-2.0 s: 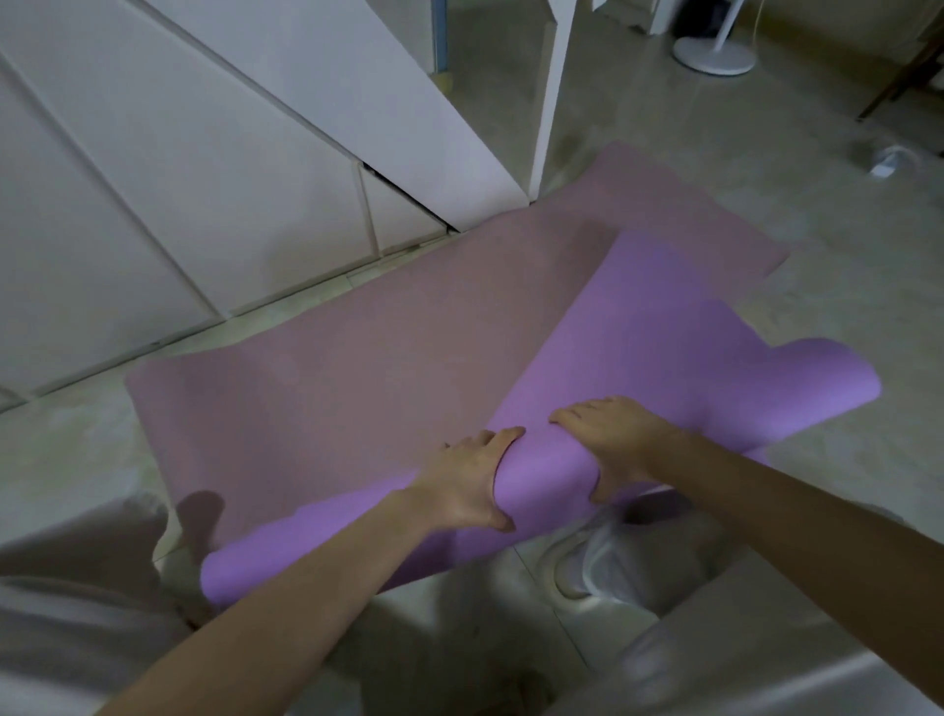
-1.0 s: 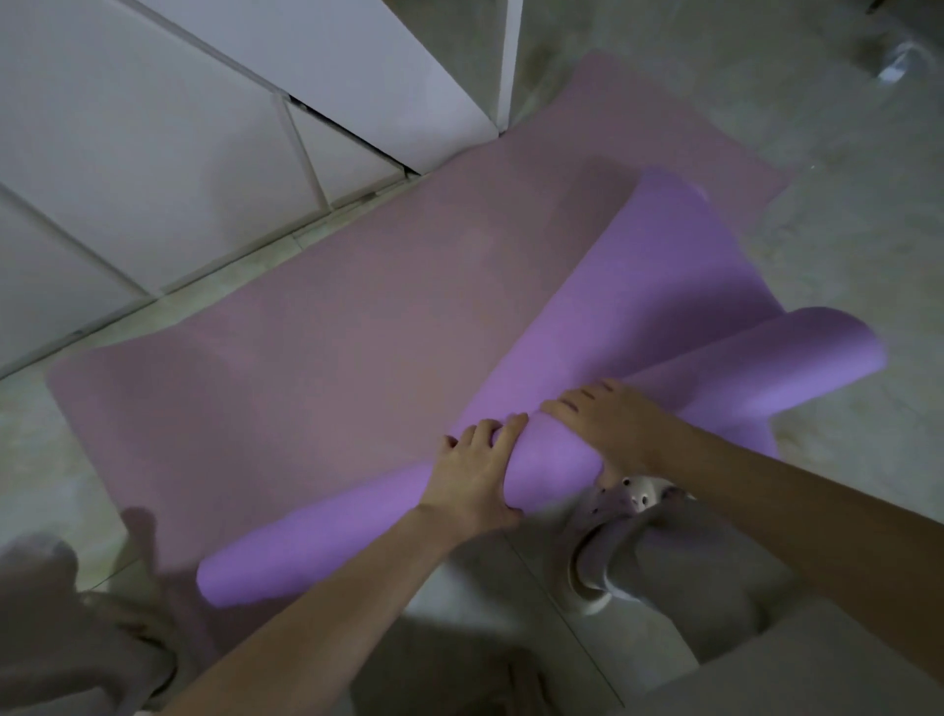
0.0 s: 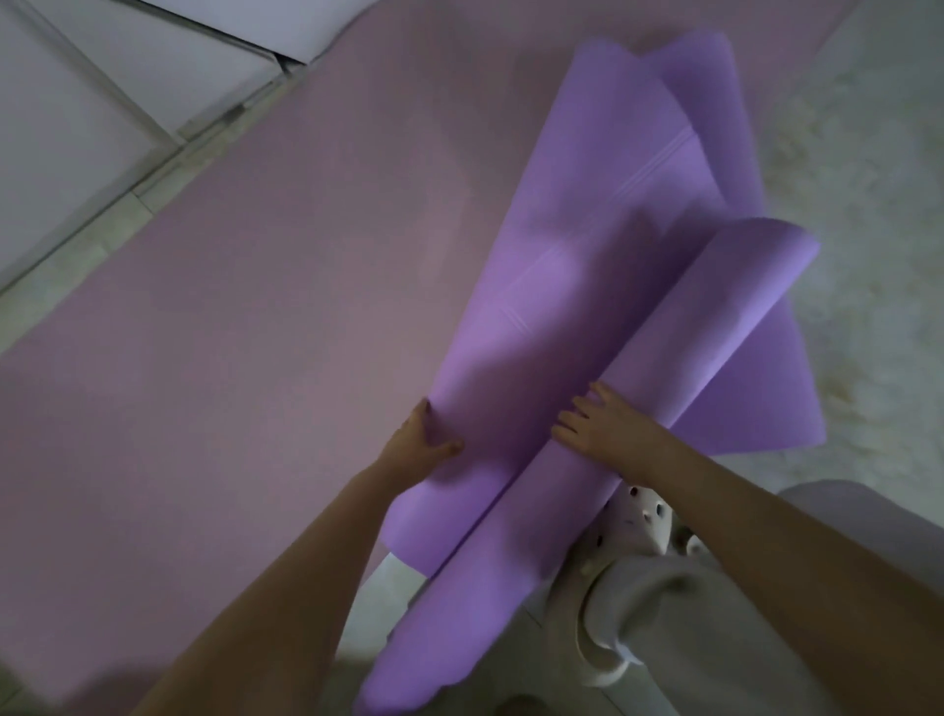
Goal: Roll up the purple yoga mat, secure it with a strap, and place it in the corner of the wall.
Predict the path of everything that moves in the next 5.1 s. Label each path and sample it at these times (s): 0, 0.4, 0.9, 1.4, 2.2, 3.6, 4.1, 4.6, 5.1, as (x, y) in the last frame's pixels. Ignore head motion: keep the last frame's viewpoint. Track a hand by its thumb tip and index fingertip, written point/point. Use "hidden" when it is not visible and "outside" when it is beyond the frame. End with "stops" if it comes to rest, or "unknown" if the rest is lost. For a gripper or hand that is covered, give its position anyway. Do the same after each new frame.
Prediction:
purple yoga mat: (605, 406) (598, 394) (477, 344) (303, 394) (421, 508) (483, 542) (463, 531) (586, 598) (650, 594)
left hand: (466, 445)/(421, 399) (490, 433)/(462, 403) (308, 366)/(287, 361) (11, 476)/outside (299, 607)/(305, 566) (346, 603)/(418, 438) (261, 558)/(333, 469) (408, 670)/(444, 497) (454, 683)/(443, 555)
right hand: (621, 444)/(594, 441) (589, 405)/(587, 428) (479, 366)/(474, 371) (417, 448)/(335, 369) (523, 611)/(440, 484) outside/(486, 500) (457, 636)/(443, 409) outside/(524, 541) (595, 657)/(570, 463)

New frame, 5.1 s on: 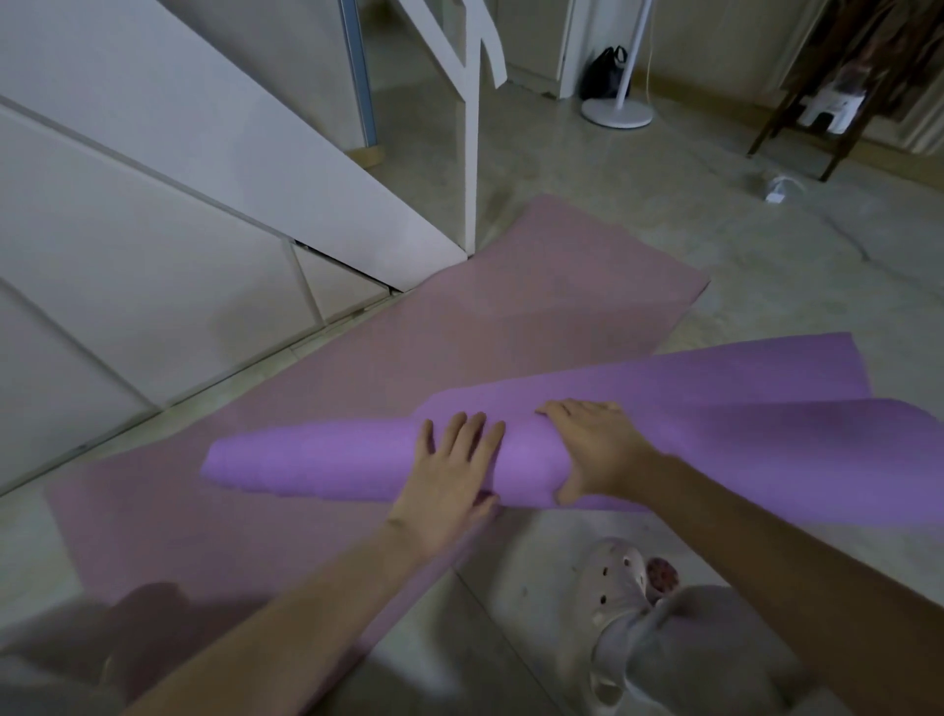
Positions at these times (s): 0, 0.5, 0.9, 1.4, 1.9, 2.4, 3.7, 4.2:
purple yoga mat: (568, 455) (581, 493) (602, 522) (603, 526) (602, 532) (592, 504) (505, 401) (347, 291)
left hand: (484, 524)/(487, 428) (485, 571)/(502, 465) (545, 559)/(556, 469) (493, 575)/(534, 480) (516, 553)/(550, 460) (470, 506)/(526, 450) (455, 402)/(409, 378) (327, 284)/(253, 259)
right hand: (548, 490)/(535, 404) (560, 528)/(542, 443) (592, 613)/(578, 486) (570, 541)/(564, 451) (570, 562)/(557, 456) (565, 513)/(561, 430) (505, 417)/(524, 336) (365, 335)/(404, 242)

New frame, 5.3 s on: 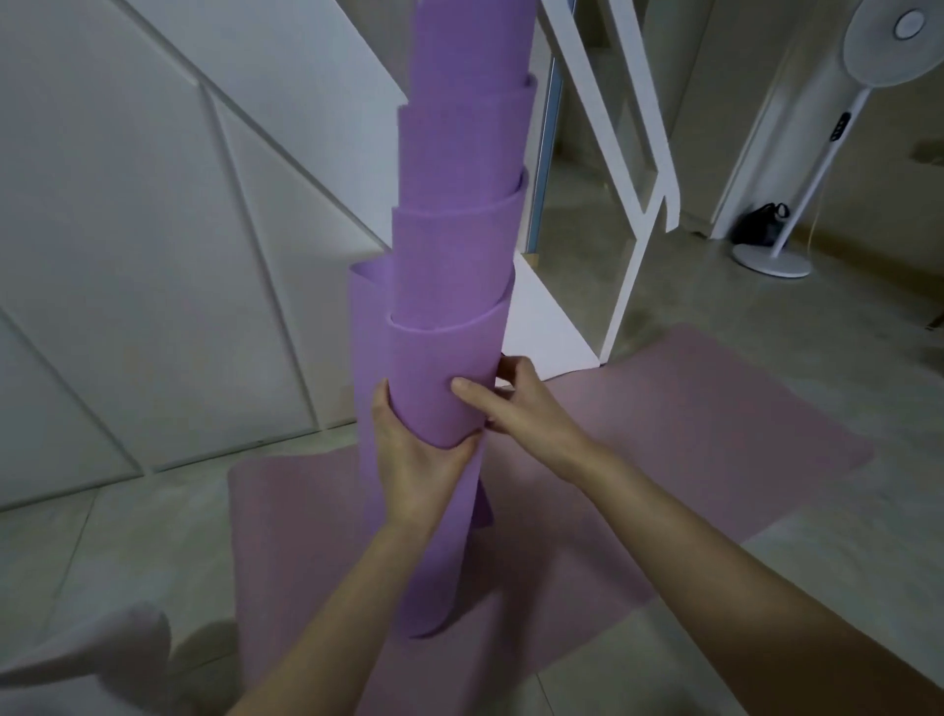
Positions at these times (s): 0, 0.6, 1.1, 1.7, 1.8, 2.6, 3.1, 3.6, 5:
purple yoga mat: (440, 362) (412, 459) (383, 503) (355, 533) (355, 533) (424, 486) (426, 476) (419, 473) (407, 478)
left hand: (494, 426)/(404, 374) (404, 430)/(376, 380) (351, 370)/(348, 407) (301, 381)/(268, 399) (280, 373)/(256, 405) (341, 386)/(359, 405) (365, 370)/(386, 382) (387, 377)/(375, 363) (358, 374)/(333, 356)
right hand: (444, 382)/(477, 360) (500, 347)/(465, 371) (464, 383)/(437, 383) (410, 399)/(404, 409) (416, 401)/(408, 408) (455, 382)/(407, 378) (443, 370)/(406, 350) (432, 320)/(407, 278) (447, 375)/(432, 349)

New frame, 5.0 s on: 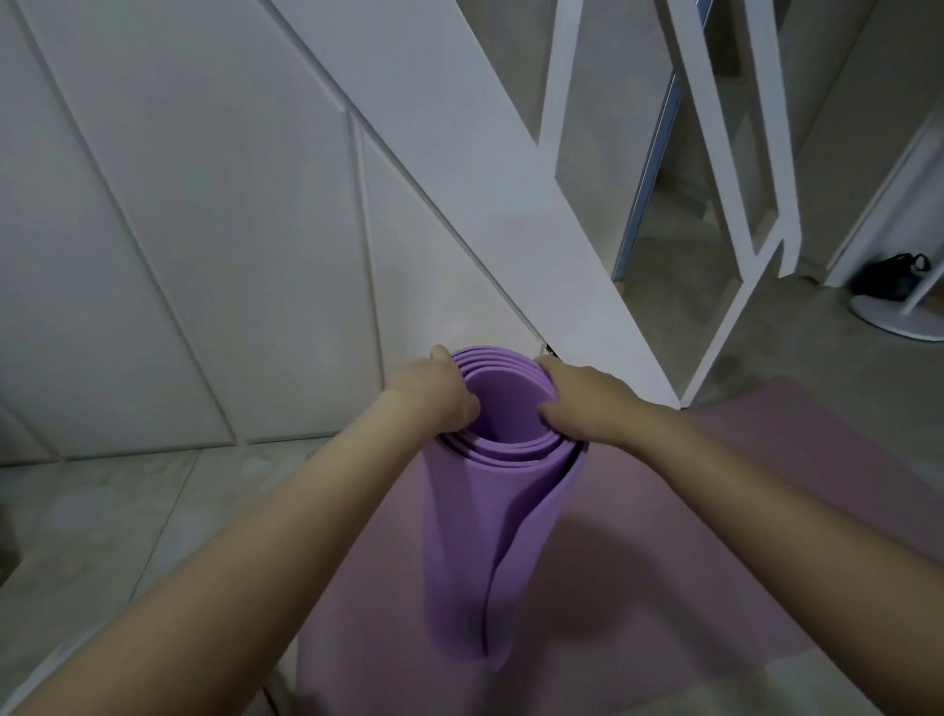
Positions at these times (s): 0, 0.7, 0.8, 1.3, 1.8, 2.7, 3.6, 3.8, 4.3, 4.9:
purple yoga mat: (491, 502) (486, 504) (487, 509) (483, 521) (405, 504) outside outside outside outside outside
left hand: (459, 393)/(437, 372) (432, 381)/(436, 372) (439, 397)/(427, 405) (455, 403)/(450, 373) (335, 415)/(297, 397) outside outside outside outside outside
right hand: (544, 406)/(530, 378) (542, 396)/(538, 387) (542, 395)/(535, 383) (518, 433)/(528, 429) (427, 400)/(435, 398) outside outside outside outside outside

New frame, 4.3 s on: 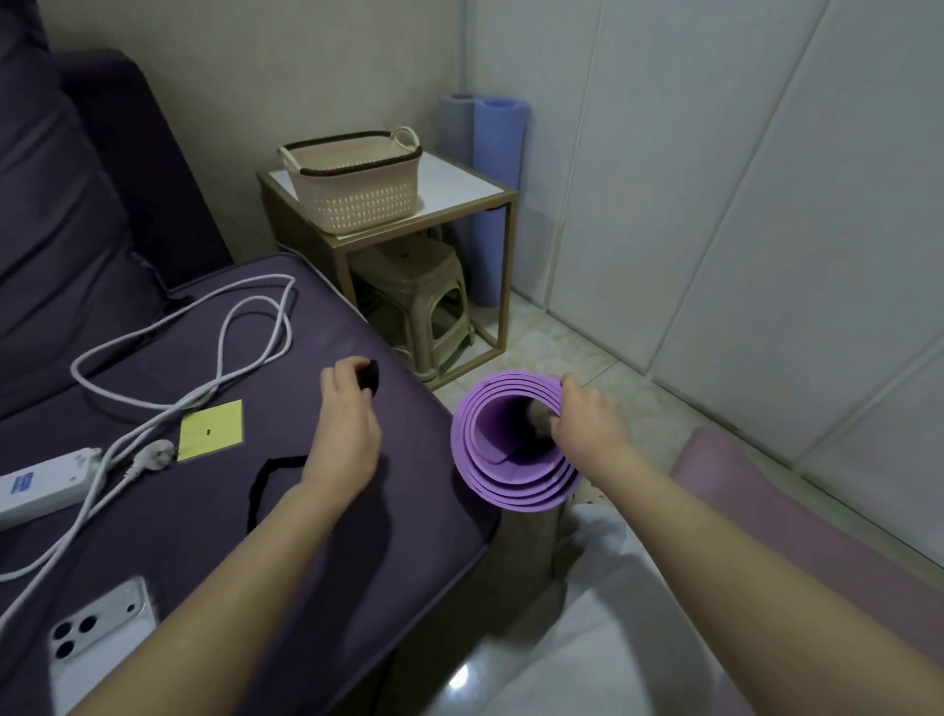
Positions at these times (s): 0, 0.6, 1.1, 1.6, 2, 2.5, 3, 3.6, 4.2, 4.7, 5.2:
purple yoga mat: (516, 441) (542, 460) (536, 432) (640, 368) (778, 410) (868, 501) (809, 526) (814, 530) (830, 524) (877, 544) (878, 555)
black elastic strap: (366, 378) (548, 359) (538, 340) (639, 261) (824, 241) (915, 297) (890, 368) (941, 370) outside outside outside
left hand: (362, 392)/(366, 362) (541, 403)/(551, 360) (535, 379)/(549, 346) (633, 297)/(642, 262) (816, 289)/(829, 245) (878, 347)/(916, 300) (838, 405)/(898, 381) (836, 398)/(881, 359) (846, 364)/(851, 338) (892, 398)/(857, 380) (868, 425)/(867, 395)
right hand: (558, 404)/(565, 376) (556, 407)/(572, 382) (576, 354)/(552, 339) (687, 315)/(689, 288) (866, 291)/(855, 257) outside (927, 379)/(876, 370) outside (923, 488)/(915, 414) outside outside

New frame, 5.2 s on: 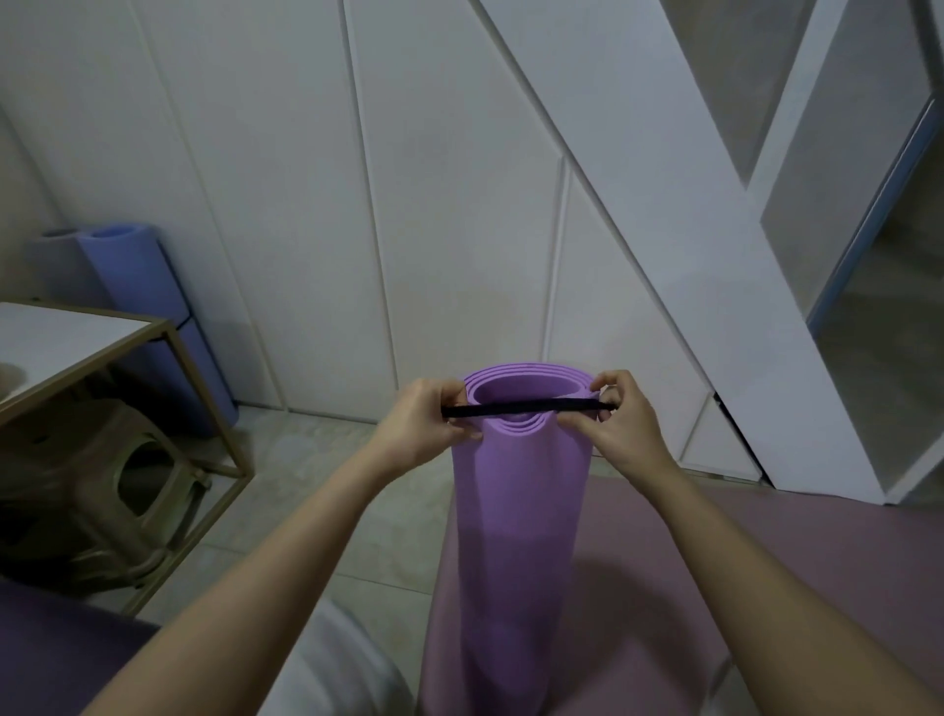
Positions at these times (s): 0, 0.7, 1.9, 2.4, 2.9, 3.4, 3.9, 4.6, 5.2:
purple yoga mat: (516, 534) (516, 536) (514, 538) (527, 542) (539, 548) (542, 554) (563, 553) (553, 565) (553, 546)
black elastic strap: (527, 406) (530, 401) (544, 411) (555, 434) (562, 456) (539, 452) (554, 463) (545, 491) (556, 499)
left hand: (475, 436)/(452, 421) (511, 438)/(483, 420) (528, 414)/(501, 424) (513, 452)/(521, 432) (543, 485)/(552, 450) (497, 416)/(484, 414) (526, 409)/(523, 424) (492, 467)/(480, 483) (504, 429)/(519, 456)
right hand: (552, 419)/(585, 390) (561, 408)/(589, 384) (562, 416)/(593, 383) (608, 457)/(600, 421) (581, 410)/(589, 399) (518, 420)/(570, 438) (542, 440)/(579, 450) (529, 462)/(554, 462) (558, 479)/(549, 443)

